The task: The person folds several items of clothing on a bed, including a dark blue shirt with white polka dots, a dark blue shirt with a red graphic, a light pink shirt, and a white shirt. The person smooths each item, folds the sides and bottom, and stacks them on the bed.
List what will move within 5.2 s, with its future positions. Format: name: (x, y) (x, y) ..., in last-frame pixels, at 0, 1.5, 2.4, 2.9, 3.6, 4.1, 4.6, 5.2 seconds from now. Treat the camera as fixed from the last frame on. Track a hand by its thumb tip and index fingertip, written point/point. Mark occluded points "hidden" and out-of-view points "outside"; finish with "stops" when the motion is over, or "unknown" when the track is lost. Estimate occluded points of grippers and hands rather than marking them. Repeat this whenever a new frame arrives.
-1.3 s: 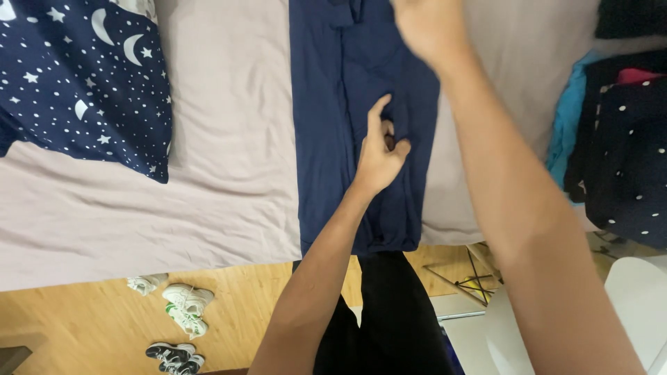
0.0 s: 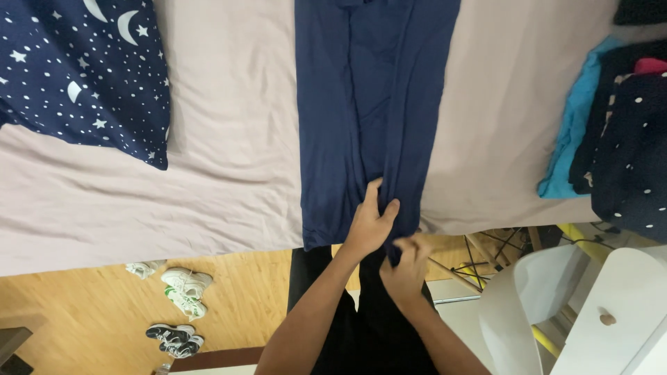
navy shirt with red flower graphic: (370, 104) (352, 87) (379, 100) (375, 116) (370, 96) (364, 95) (366, 88) (366, 151)
left hand: (393, 201)/(381, 179) (357, 40)/(336, 2) (325, 235)/(327, 228) (314, 219)/(323, 215) (297, 117)/(287, 130) (320, 194)/(323, 148) (319, 175)/(338, 128) (323, 218)/(338, 197)
right hand: (390, 249)/(401, 237) (385, 74)/(390, 23) (401, 238)/(400, 225) (422, 220)/(414, 214) (448, 104)/(450, 113) (391, 188)/(376, 156) (414, 164)/(393, 122) (434, 217)/(419, 200)

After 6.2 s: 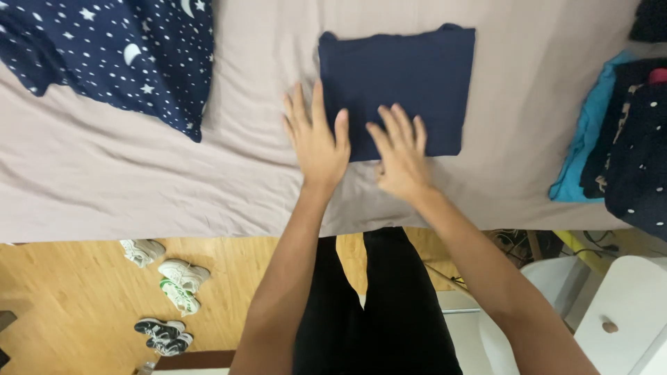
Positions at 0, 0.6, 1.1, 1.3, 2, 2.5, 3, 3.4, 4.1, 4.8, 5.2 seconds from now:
navy shirt with red flower graphic: (396, 94) (360, 220) outside outside outside outside outside outside outside hidden hidden
left hand: (347, 115)/(320, 84) (335, 246)/(347, 232) (311, 334)/(344, 299) outside/(361, 357) outside outside outside/(663, 179) outside (382, 331)/(372, 308) outside outside
right hand: (383, 161)/(375, 120) (394, 201)/(375, 159) outside outside outside outside outside outside (487, 345)/(473, 298) (168, 328)/(165, 305) outside

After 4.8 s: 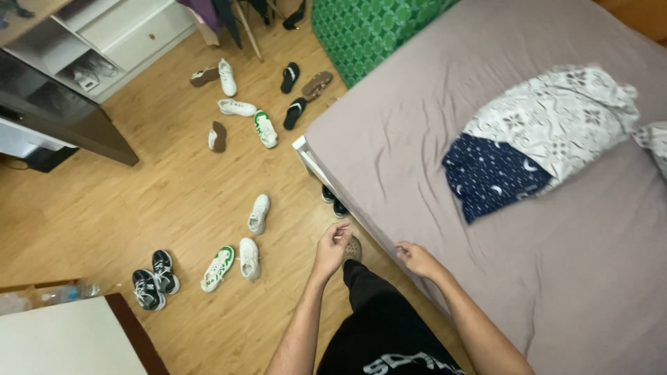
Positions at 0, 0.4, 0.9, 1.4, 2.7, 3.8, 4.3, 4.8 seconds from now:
light pink t-shirt: hidden hidden hidden hidden outside outside (333, 50) (422, 195)
left hand: (349, 230)/(349, 222) (322, 135)/(322, 131) (284, 68)/(287, 66) (300, 14)/(308, 10) outside outside (324, 65)/(345, 61) (450, 122)/(458, 134)
right hand: (397, 253)/(394, 245) (359, 143)/(356, 138) (327, 75)/(326, 70) (356, 14)/(356, 10) outside outside (336, 57)/(350, 37) (413, 249)/(419, 245)

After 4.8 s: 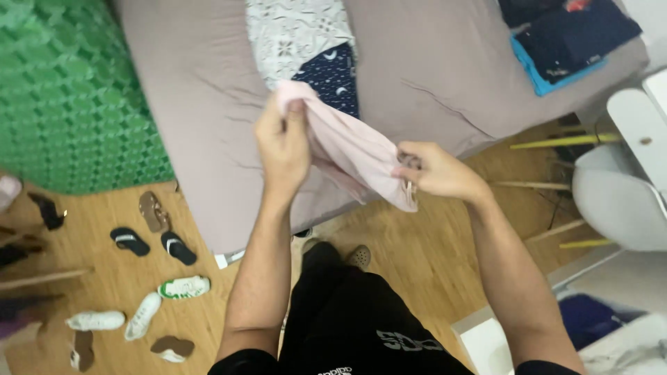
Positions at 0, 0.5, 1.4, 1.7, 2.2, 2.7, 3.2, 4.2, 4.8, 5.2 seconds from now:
light pink t-shirt: (349, 146) (395, 80) (471, 12) (454, 14) (485, 44) (521, 77) (455, 73) (403, 98) (395, 90) (390, 84)
left hand: (295, 97)/(305, 93) (349, 30)/(349, 12) outside outside (397, 64)/(396, 62) (420, 117)/(422, 113) (377, 50)/(376, 46) (334, 89)/(325, 91) (353, 119)/(352, 124) (362, 120)/(351, 126)
right hand: (391, 169)/(387, 162) (448, 49)/(441, 48) (488, 29)/(489, 16) (498, 15)/(498, 2) outside (626, 7)/(615, 13) (500, 6)/(498, 5) (404, 62)/(399, 58) (340, 100)/(328, 97) (334, 102)/(321, 97)

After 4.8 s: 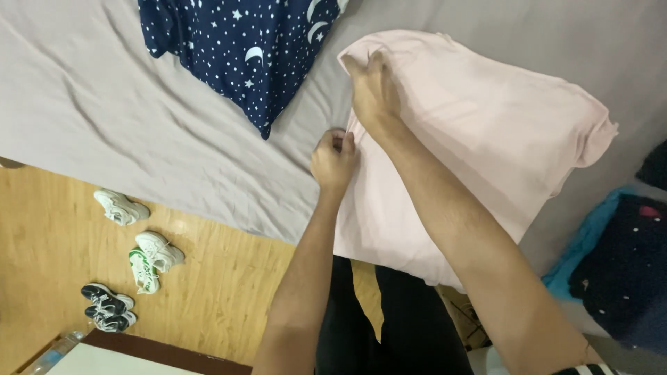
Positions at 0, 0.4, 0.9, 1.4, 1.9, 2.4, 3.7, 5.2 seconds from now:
light pink t-shirt: (453, 156) (458, 143) (495, 160) (509, 163) (523, 173) (511, 181) (522, 150) (503, 139)
left hand: (349, 134)/(344, 136) (359, 151)/(337, 141) (397, 208)/(396, 183) (411, 226)/(408, 202) (397, 253)/(400, 230) (420, 229)/(410, 223) (489, 155)/(496, 110) (599, 122)/(599, 126)
right hand: (360, 83)/(345, 56) (346, 76)/(331, 47) (428, 77)/(439, 62) (472, 150)/(487, 134) (414, 225)/(417, 223) (432, 258)/(436, 245) (511, 170)/(544, 142) (509, 269)/(519, 266)

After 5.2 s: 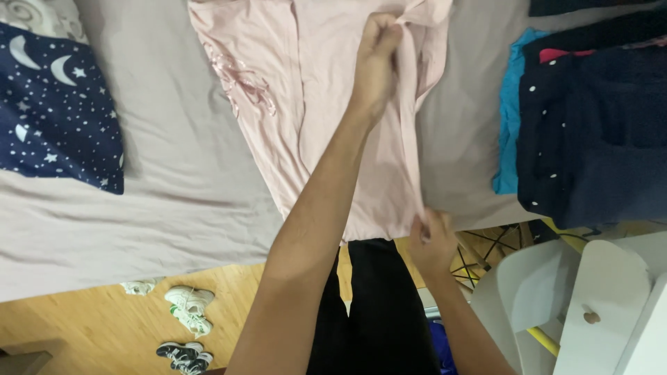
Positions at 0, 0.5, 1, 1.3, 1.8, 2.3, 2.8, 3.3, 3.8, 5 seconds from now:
light pink t-shirt: (339, 94) (324, 121) (335, 106) (318, 102) (316, 107) (316, 100) (316, 103) (329, 118) (320, 128) (302, 125)
left hand: (397, 30)/(403, 34) (313, 50)/(290, 37) (347, 14)/(341, 13) (271, 5)/(294, 2) (282, 35)/(274, 7) (284, 76)/(256, 21) (306, 171)/(284, 150) (308, 228)/(295, 221) (304, 256)/(280, 236) (245, 173)/(268, 166)
right hand: (416, 217)/(423, 210) (357, 234)/(358, 204) (364, 236)/(364, 211) (343, 245)/(336, 226) (364, 173)/(358, 159) (334, 20)/outside (341, 158)/(341, 126) (339, 230)/(348, 223) (345, 236)/(355, 230) (360, 147)/(357, 149)

